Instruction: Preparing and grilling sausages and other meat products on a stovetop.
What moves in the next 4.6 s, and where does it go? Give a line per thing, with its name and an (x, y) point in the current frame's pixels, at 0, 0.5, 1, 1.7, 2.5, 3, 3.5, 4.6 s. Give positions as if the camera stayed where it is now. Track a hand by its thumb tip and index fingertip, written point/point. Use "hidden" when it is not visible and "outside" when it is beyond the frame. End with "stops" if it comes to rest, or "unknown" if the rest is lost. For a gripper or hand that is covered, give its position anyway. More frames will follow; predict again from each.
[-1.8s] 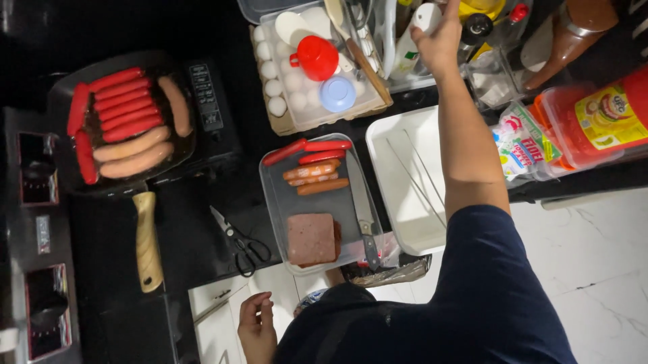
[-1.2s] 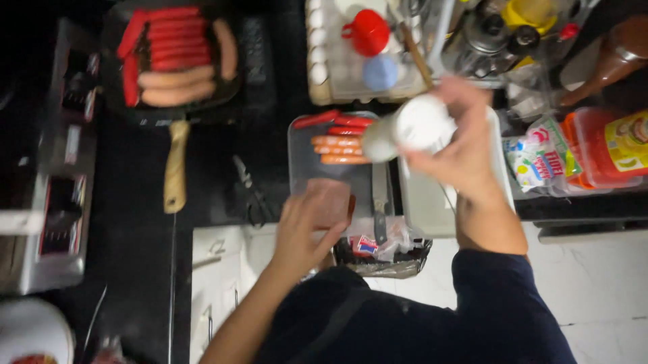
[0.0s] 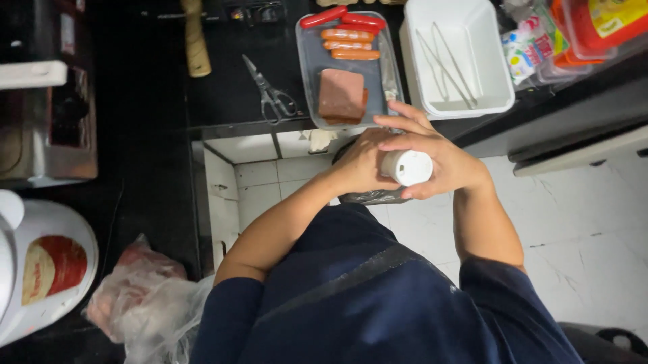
white-capped spray bottle: (407, 167) (302, 139) (208, 175) (249, 128) outside hidden hidden hidden
clear plastic bag with red meat: (147, 303) (147, 303) (147, 303) (147, 303) (147, 303) (147, 303) (147, 303) (126, 301)
left hand: (406, 182)/(406, 144) (320, 152)/(295, 126) (233, 171)/(200, 167) (270, 129)/(240, 124) (323, 106)/(314, 93) (296, 124)/(285, 112) (230, 222)/(224, 213) outside
right hand: (400, 203)/(379, 146) (304, 102)/(301, 100) (266, 112)/(266, 95) (280, 115)/(254, 82) outside outside unknown

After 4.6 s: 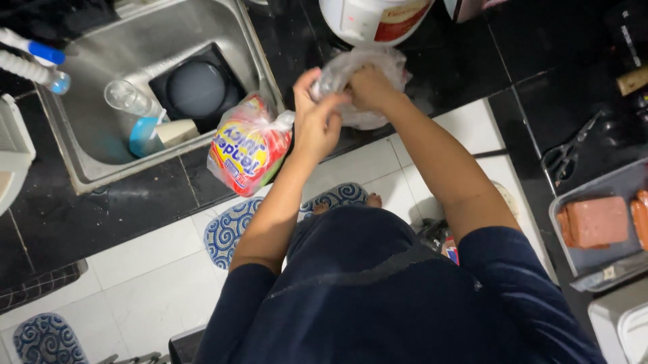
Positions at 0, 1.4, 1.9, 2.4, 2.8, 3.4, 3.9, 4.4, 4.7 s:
clear plastic bag with red meat: (364, 86) (370, 80) (364, 84) (417, 69) (383, 77) (377, 79) (406, 68) (408, 82) (450, 77)
bunch of brown skinless sausages: hidden hidden (613, 208) (645, 236) stops
short plump red sausage: hidden hidden hidden hidden hidden (365, 92) (417, 78) (566, 168) outside
short plump red sausage: hidden hidden hidden hidden hidden hidden hidden (370, 98) (373, 76)
left hand: (331, 114)/(347, 98) (353, 88)/(335, 59) (331, 88)/(314, 67) (383, 110)/(377, 93) (383, 111)/(376, 96) (368, 135)/(360, 118) (372, 86)/(380, 80) (374, 111)/(376, 87) (379, 95)/(372, 67)
right hand: (349, 96)/(350, 86) (398, 71)/(395, 53) (634, 236)/outside (644, 222)/outside (458, 122)/(452, 100) (383, 89)/(390, 93) (425, 94)/(402, 70) (555, 172)/(577, 145) outside

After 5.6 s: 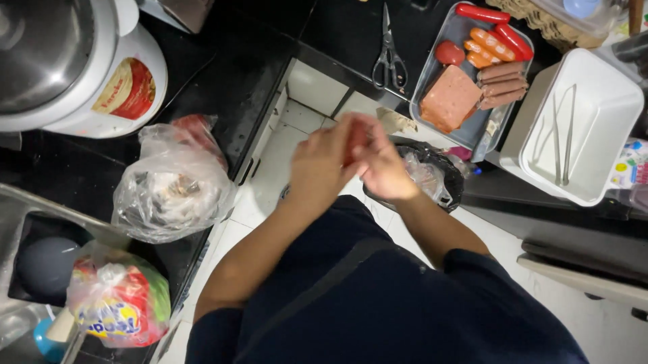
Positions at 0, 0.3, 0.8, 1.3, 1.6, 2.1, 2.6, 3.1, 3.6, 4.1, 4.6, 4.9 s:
clear plastic bag with red meat: (174, 182) (174, 182) (170, 179) (180, 188) (163, 198) (174, 182) (182, 174) (177, 171) (165, 180) (174, 173) (173, 184) (181, 186)
short plump red sausage: (354, 142) (456, 75) (451, 53) (446, 35) stops
short plump red sausage: hidden hidden hidden hidden hidden (118, 281) (120, 276) (122, 271) (16, 326) (7, 305) (5, 310) (24, 306)
thin translucent plastic wrapper: hidden hidden hidden hidden hidden hidden hidden hidden (186, 182) (186, 179) (163, 203) (131, 215)
left hand: (360, 166)/(346, 119) (287, 177)/(268, 159) (180, 203)/(153, 185) (173, 209)/(171, 206) (185, 212)/(177, 206) (192, 221)/(168, 209) (209, 212)/(173, 181) (198, 213)/(170, 189) (174, 208)/(176, 197) (184, 228)/(172, 225) (127, 255)/(124, 251) (96, 281)/(91, 273)
right hand: (361, 148)/(359, 115) (448, 74)/(470, 72) (455, 37)/(479, 26) (330, 93)/(324, 66) (195, 226)/(187, 226) (210, 184)/(209, 175) (191, 190)/(185, 191) (204, 189)/(188, 177) (178, 178)/(162, 157) (160, 154)/(156, 135) (157, 157)/(154, 134) (166, 173)/(155, 150)

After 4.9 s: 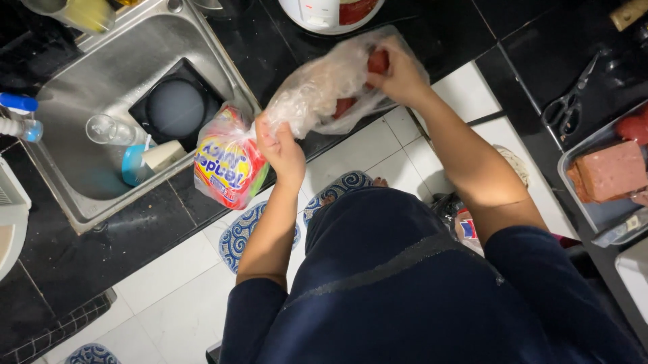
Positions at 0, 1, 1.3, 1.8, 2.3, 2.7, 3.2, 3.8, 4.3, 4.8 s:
clear plastic bag with red meat: (359, 96) (351, 120) (351, 120) (351, 120) (351, 120) (351, 120) (351, 120) (339, 90) (328, 38) (394, 73)
short plump red sausage: (378, 64) (385, 176) (589, 292) outside (560, 363) (595, 260) (626, 212) outside stops
thin translucent plastic wrapper: (312, 93) (321, 93) (505, 222) (518, 268) (519, 244) (503, 246) stops
left hand: (279, 120)/(278, 113) (280, 166)/(270, 157) (487, 220)/(486, 205) (526, 265)/(530, 253) (530, 260)/(532, 233) (444, 247)/(438, 237) (336, 193)/(327, 182) (353, 105)/(347, 90) (380, 114)/(334, 68) (381, 99)/(373, 105)
right hand: (363, 76)/(371, 52) (382, 188)/(382, 163) (584, 279)/(610, 282) outside (571, 362)/(580, 363) (592, 262)/(615, 256) (622, 102)/outside (339, 121)/(340, 88) (349, 12)/(357, 16) outside

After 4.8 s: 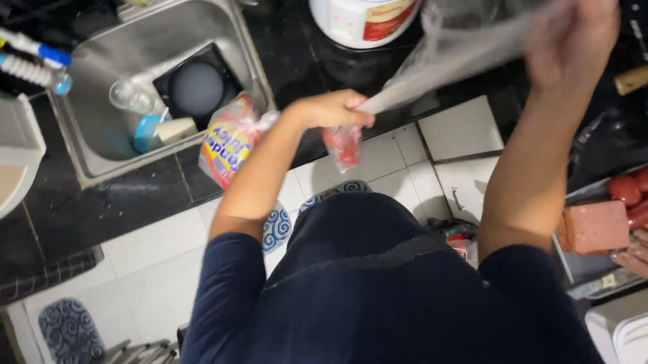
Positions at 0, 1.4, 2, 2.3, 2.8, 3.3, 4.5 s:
clear plastic bag with red meat: (390, 99) (371, 143) (329, 124) (341, 150) (315, 137) (326, 126) hidden
left hand: (371, 122)/(364, 126) (369, 176)/(371, 153) (331, 169)/(333, 148) (318, 153)/(311, 148) (304, 152)/(299, 136) (324, 164)/(316, 144) (579, 247)/(587, 233)
right hand: (574, 11)/(587, 27) (405, 116)/(417, 99) (325, 154)/(328, 136) (335, 146)/(335, 146) (300, 148)/(306, 121) (312, 160)/(307, 137) outside

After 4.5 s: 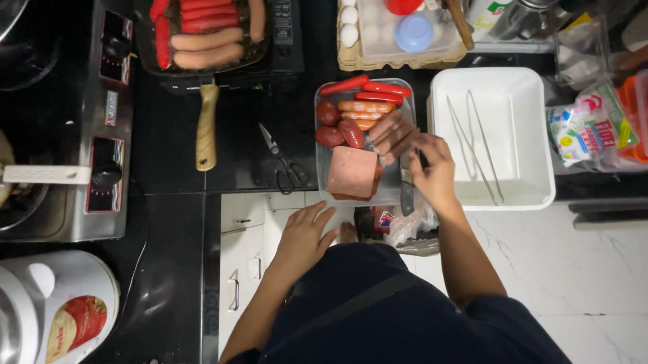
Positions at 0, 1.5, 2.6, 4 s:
orange sausage in casing: (364, 124) (350, 114) (355, 140) (314, 196)
left hand: (337, 231)/(334, 209) (306, 253)/(309, 232) (326, 136)/(344, 124) (253, 177)/(271, 175)
right hand: (413, 151)/(413, 145) (361, 117)/(361, 105) (371, 149)/(381, 143) (349, 200)/(348, 187)

